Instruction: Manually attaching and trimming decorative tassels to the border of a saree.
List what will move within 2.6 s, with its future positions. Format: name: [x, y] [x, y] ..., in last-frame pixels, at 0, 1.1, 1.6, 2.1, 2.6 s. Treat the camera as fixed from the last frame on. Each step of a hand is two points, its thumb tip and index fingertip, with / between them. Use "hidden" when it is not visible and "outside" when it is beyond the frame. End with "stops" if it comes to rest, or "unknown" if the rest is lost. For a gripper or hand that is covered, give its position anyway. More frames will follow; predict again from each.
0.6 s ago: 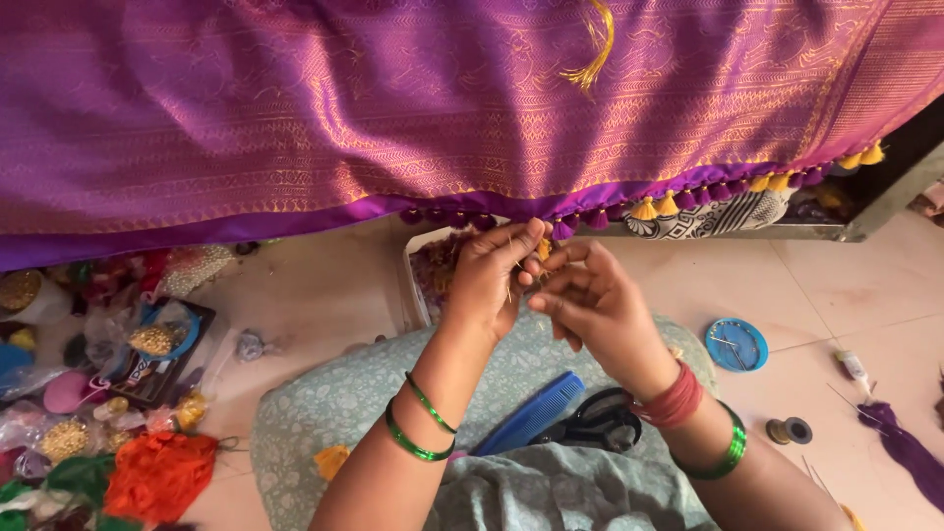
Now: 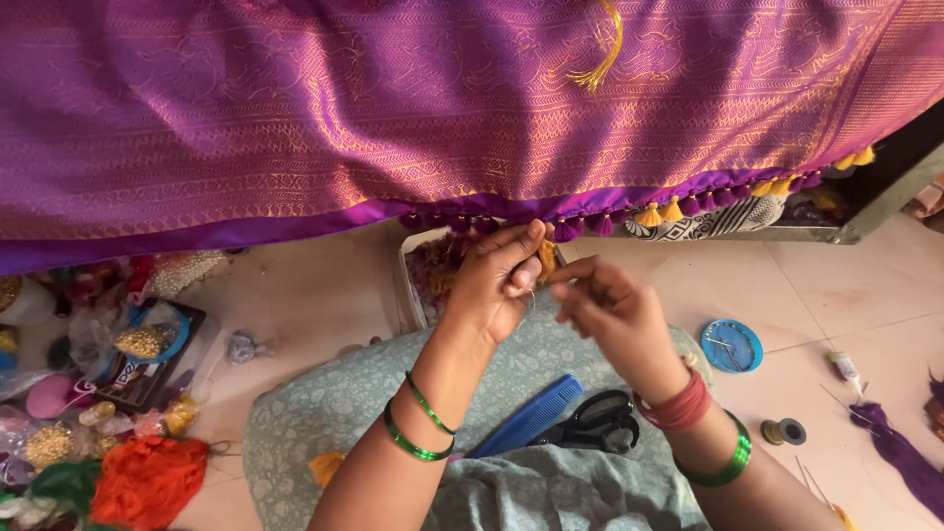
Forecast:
right hand: [563, 293]/[555, 281] [548, 322]/[563, 283] [545, 335]/[552, 288] [580, 325]/[571, 311] [567, 330]/[567, 326]

